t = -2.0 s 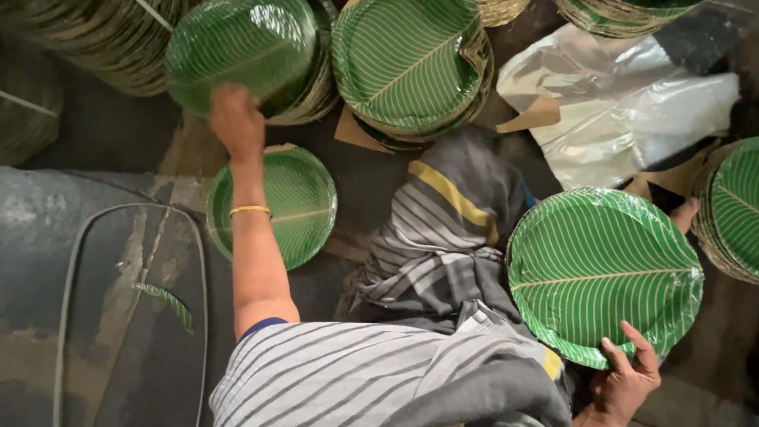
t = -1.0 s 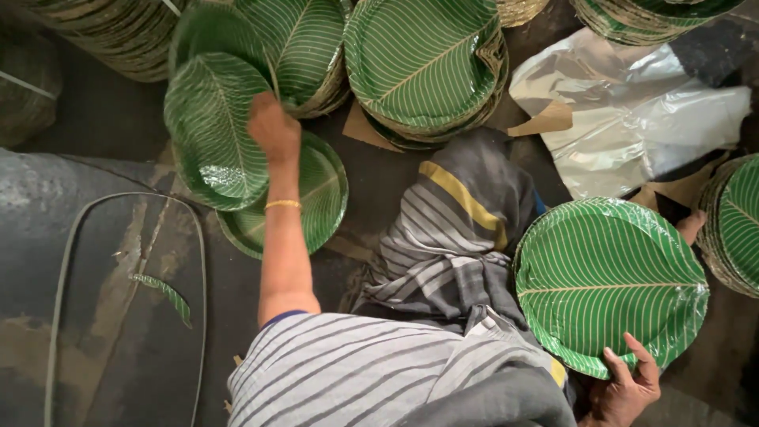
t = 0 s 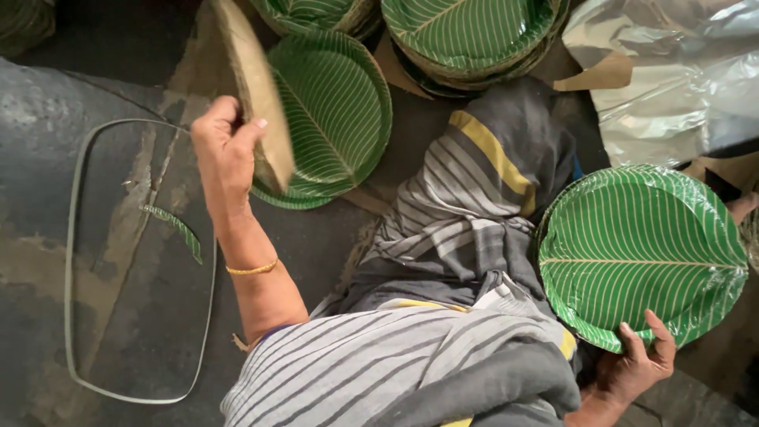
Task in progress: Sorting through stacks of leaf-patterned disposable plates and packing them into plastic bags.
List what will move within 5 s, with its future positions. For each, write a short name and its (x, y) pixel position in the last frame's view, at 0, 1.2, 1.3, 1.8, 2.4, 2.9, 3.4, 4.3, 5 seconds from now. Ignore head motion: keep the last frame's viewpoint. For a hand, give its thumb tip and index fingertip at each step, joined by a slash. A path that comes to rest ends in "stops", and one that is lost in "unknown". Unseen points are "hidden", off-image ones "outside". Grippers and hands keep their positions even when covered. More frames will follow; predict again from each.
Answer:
stack of green leaf-patterned plates: (642, 260) (634, 255) (636, 257) (639, 257) (640, 255) (642, 256) (643, 266) (641, 255) (642, 277)
green plate with bare brown edge: (299, 199) (299, 199) (299, 199) (299, 199) (299, 199) (299, 199) (299, 199) (382, 87) (567, 198)
green leaf-patterned plate: (255, 95) (157, 53) (174, 15) outside stops
green leaf-patterned plate: (326, 115) (326, 115) (326, 115) (326, 115) (268, 96) (260, 100) (281, 131) stops
green leaf-patterned plate: hidden hidden hidden hidden (270, 91) (331, 68) (546, 110) (639, 262) (647, 278)
left hand: (259, 121)/(247, 128) (135, 67)/(132, 60) (186, 21)/(171, 4) (375, 167)/(368, 153) (346, 155)/(337, 142) (313, 110)/(313, 107) (510, 245)/(514, 234) (352, 115)/(352, 118) (521, 274)/(521, 271)
right hand: (622, 329)/(650, 317) (617, 324)/(642, 312) (618, 325)/(644, 314) (617, 327)/(646, 315) (617, 325)/(645, 314) (619, 325)/(647, 314) (651, 339)/(647, 321) (704, 363)/(681, 307) (687, 361)/(671, 325)

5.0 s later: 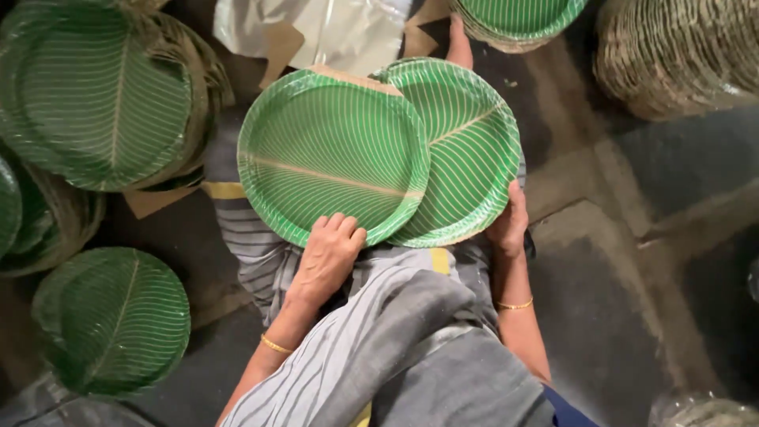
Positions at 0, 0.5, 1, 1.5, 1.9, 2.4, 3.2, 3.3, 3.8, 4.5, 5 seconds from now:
stack of green leaf-patterned plates: (448, 151) (456, 156) (435, 160) (422, 158) (390, 147) (396, 143) (420, 169) (422, 173) (413, 179) (424, 191) (412, 183)
green plate with bare brown edge: (333, 158) (355, 157) (364, 137) (114, 177) (155, 309) stops
green leaf-patterned plate: (451, 148) (460, 153) (435, 160) (422, 158) (377, 147) (386, 145) hidden hidden hidden hidden hidden
bunch of brown-edged green plates: hidden hidden hidden hidden (524, 6) (524, 6) (524, 6) (524, 6) (524, 6) (537, 17) (460, 40)
left hand: (356, 246)/(354, 244) (376, 240)/(371, 240) (351, 225)/(343, 220) (159, 260)/(157, 275) (398, 250)/(386, 205) (421, 242)/(429, 225) (377, 209)/(373, 191) (358, 187)/(352, 170) (411, 147)/(417, 127) (485, 76)/(487, 73) (416, 39)/(408, 44)
right hand: (520, 182)/(494, 165) (514, 186)/(491, 172) (508, 191)/(486, 180) (508, 192)/(487, 180) (441, 196)/(452, 206) (448, 196)/(452, 196) (483, 217)/(473, 226) (483, 220)/(472, 227) (477, 228)/(460, 229) (473, 240)/(455, 238) (472, 224)/(454, 228)

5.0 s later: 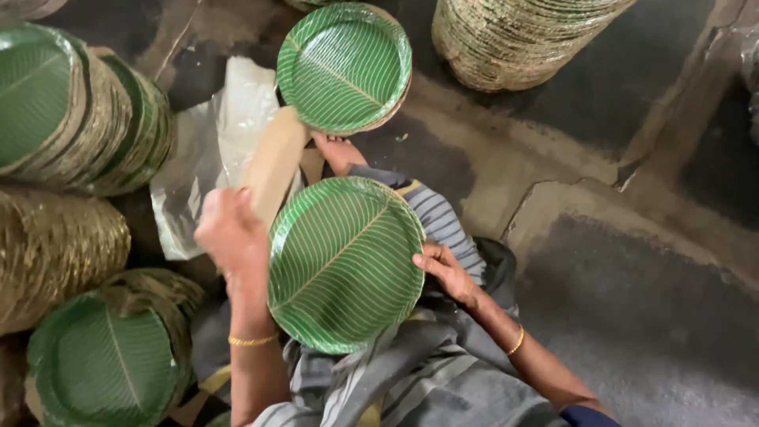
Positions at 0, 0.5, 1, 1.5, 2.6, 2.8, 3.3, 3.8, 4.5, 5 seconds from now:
stack of green leaf-patterned plates: (346, 263) (320, 250) (389, 241) (387, 243) (387, 239) (393, 239) (396, 240) (397, 242) (412, 283) (386, 241)
bunch of brown-edged green plates: (273, 166) (125, 232) (260, 117) (339, 52) (263, 22) (335, 49) (335, 53) (333, 55) (381, 198) (384, 252)
left hand: (242, 190)/(241, 197) (111, 305)/(125, 328) (247, 188)/(256, 168) (344, 124)/(347, 116) (297, 68)/(307, 44) (353, 124)/(353, 108) (358, 129)/(355, 123) (352, 127)/(353, 124) (371, 264)/(371, 273) (419, 347)/(418, 337)
right hand: (416, 258)/(408, 269) (344, 268)/(348, 256) (445, 271)/(439, 256) (442, 273)/(435, 263) (448, 270)/(442, 257) (450, 269)/(443, 257) (452, 270)/(444, 256) (450, 270)/(444, 257) (448, 266)/(442, 257) (458, 252)/(453, 241)

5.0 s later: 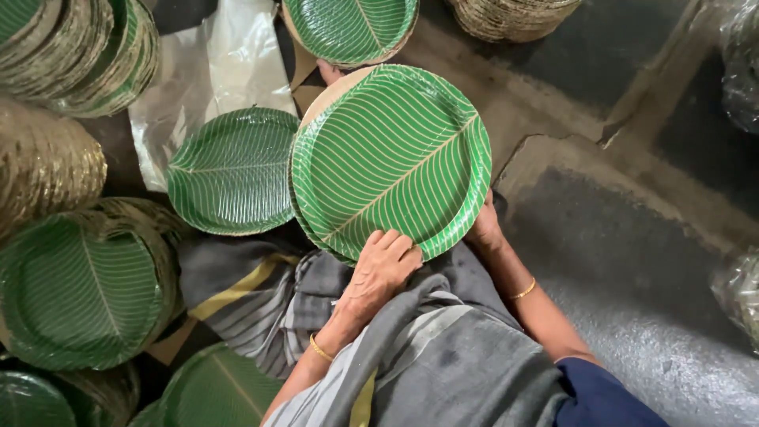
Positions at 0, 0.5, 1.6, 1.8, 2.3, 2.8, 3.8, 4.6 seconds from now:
stack of green leaf-patterned plates: (385, 178) (375, 181) (557, 127) (531, 119) (548, 111) (590, 109) hidden hidden
bunch of brown-edged green plates: (391, 164) (383, 174) (368, 217) (372, 210) (388, 187) (356, 205) (295, 232) (297, 221)
left hand: (417, 268)/(417, 258) (418, 275)/(412, 268) (395, 280)/(387, 279) (431, 276)/(421, 246) (414, 255)/(406, 244) (441, 251)/(415, 231) (314, 261)/(305, 249) (315, 248)/(312, 224)
right hand: (456, 190)/(452, 181) (488, 181)/(453, 167) (644, 202)/(619, 171) (598, 195)/(585, 178) (577, 170)/(602, 147) (622, 181)/(651, 163) (325, 233)/(319, 215) (317, 243)/(325, 209)

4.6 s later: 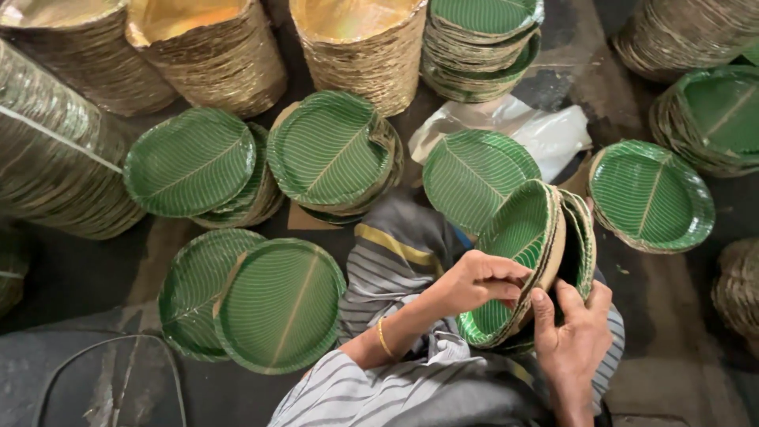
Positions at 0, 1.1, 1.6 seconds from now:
bunch of brown-edged green plates: (530, 266) (547, 253) (550, 257)
left hand: (516, 292)/(532, 278) (441, 243)/(454, 222) (537, 288)/(544, 266)
right hand: (535, 293)/(559, 280) (526, 296)/(565, 273) (520, 308)/(562, 276)

